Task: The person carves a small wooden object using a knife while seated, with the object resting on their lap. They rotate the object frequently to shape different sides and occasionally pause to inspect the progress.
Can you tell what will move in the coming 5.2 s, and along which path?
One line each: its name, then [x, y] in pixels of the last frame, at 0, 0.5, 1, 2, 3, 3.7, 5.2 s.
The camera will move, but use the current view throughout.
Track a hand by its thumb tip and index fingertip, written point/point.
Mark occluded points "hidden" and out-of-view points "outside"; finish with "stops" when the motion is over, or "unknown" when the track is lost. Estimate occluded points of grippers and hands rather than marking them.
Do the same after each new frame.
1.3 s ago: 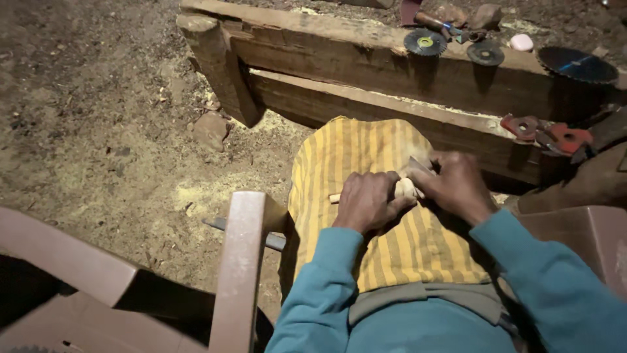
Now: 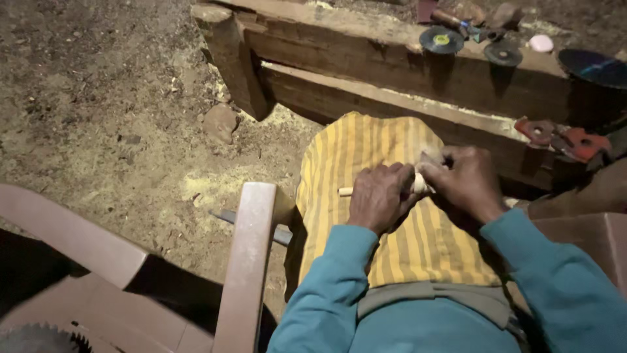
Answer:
folded reddish-brown sandpaper: [430, 164] [427, 167] [428, 170] [427, 175] [427, 174] [424, 170] [429, 178]
right hand: [423, 164]/[434, 165] [420, 169]/[430, 174] [420, 168]/[435, 160] [419, 174]/[430, 177] [422, 177]/[437, 167] [418, 166]/[429, 171] [421, 177]/[438, 184]

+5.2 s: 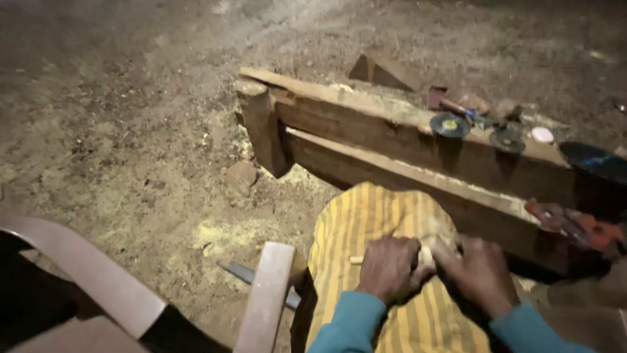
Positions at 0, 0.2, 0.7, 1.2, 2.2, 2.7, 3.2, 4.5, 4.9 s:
folded reddish-brown sandpaper: [443, 247] [441, 243] [441, 246] [437, 241] [435, 240] [432, 234] [437, 231] [488, 215] [470, 236]
left hand: [433, 271]/[413, 262] [436, 274]/[418, 260] [436, 268]/[423, 250] [433, 274]/[415, 253] [428, 267]/[413, 249] [432, 268]/[419, 248] [438, 267]/[419, 256] [438, 269]/[415, 244] [435, 260]/[422, 245]
right hand: [435, 245]/[452, 254] [430, 240]/[446, 244] [434, 244]/[445, 248] [430, 236]/[444, 243] [428, 237]/[440, 243] [426, 232]/[439, 241] [429, 230]/[445, 239] [492, 212]/[495, 212] [476, 236]/[481, 237]

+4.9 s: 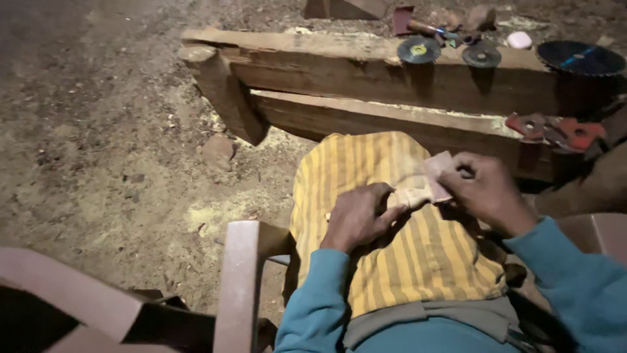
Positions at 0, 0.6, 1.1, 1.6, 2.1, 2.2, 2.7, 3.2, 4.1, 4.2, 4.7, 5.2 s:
pale turned wooden spindle: [397, 200] [389, 197] [388, 197] [390, 197] [389, 197] [389, 196] [390, 196] [388, 192] [388, 194] [389, 195] [388, 190] [387, 189]
folded reddish-brown sandpaper: [439, 176] [414, 190] [406, 191] [406, 185] [408, 189] [406, 189] [407, 187] [409, 186] [406, 182] [406, 184] [407, 188] [404, 177]
left hand: [402, 209]/[389, 196] [400, 207]/[385, 194] [396, 206]/[380, 196] [397, 206]/[381, 194] [397, 210]/[381, 195] [396, 205]/[381, 191] [397, 207]/[378, 190] [397, 204]/[380, 196] [393, 206]/[378, 189] [391, 202]/[378, 188] [397, 200]/[379, 191] [397, 204]/[377, 192]
right hand: [444, 176]/[450, 176] [413, 192]/[415, 182] [402, 195]/[409, 193] [400, 189]/[410, 178] [401, 192]/[408, 181] [398, 194]/[407, 186] [399, 190]/[410, 184] [401, 188]/[414, 185] [400, 187]/[411, 180] [398, 188]/[407, 180] [399, 189]/[409, 185] [396, 179]/[407, 175]

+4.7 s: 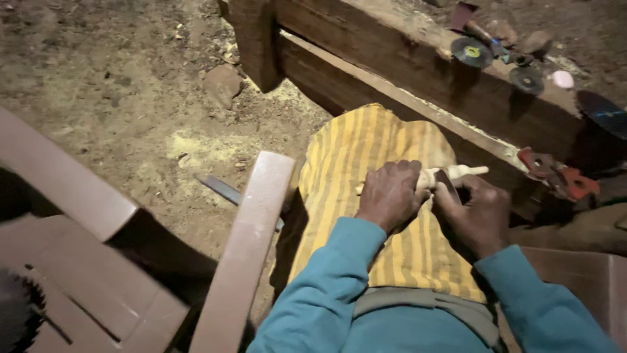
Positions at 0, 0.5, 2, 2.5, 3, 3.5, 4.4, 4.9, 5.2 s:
folded reddish-brown sandpaper: [445, 183] [445, 172] [459, 176] [457, 177] [475, 160] [483, 175] [450, 177] stops
right hand: [439, 182]/[447, 181] [437, 171]/[447, 171] [457, 170]/[460, 175] [460, 180]/[472, 158] [500, 177]/[490, 171] [490, 163]/[480, 165] [444, 174]/[446, 176] stops

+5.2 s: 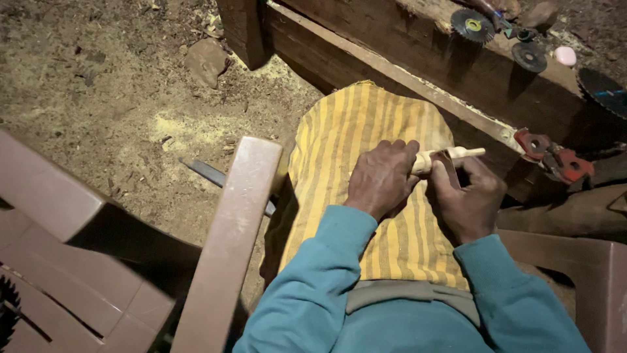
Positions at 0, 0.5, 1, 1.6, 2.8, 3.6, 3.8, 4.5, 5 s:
folded reddish-brown sandpaper: [444, 165] [442, 166] [441, 161] [482, 131] [433, 104] [455, 153] [454, 154] [438, 159] [437, 160]
left hand: [420, 178]/[408, 159] [414, 176]/[411, 156] [400, 169]/[412, 156] [405, 170]/[417, 158] [417, 177]/[421, 162] [424, 181]/[404, 168] [425, 182]/[408, 163] [428, 179]/[405, 163] [429, 180]/[403, 167]
right hand: [438, 161]/[445, 163] [435, 162]/[445, 163] [433, 162]/[445, 160] [487, 124]/[479, 128] [448, 108]/[437, 99] [451, 162]/[458, 146] [452, 161]/[455, 154] [437, 169]/[442, 165] [433, 167]/[438, 168]

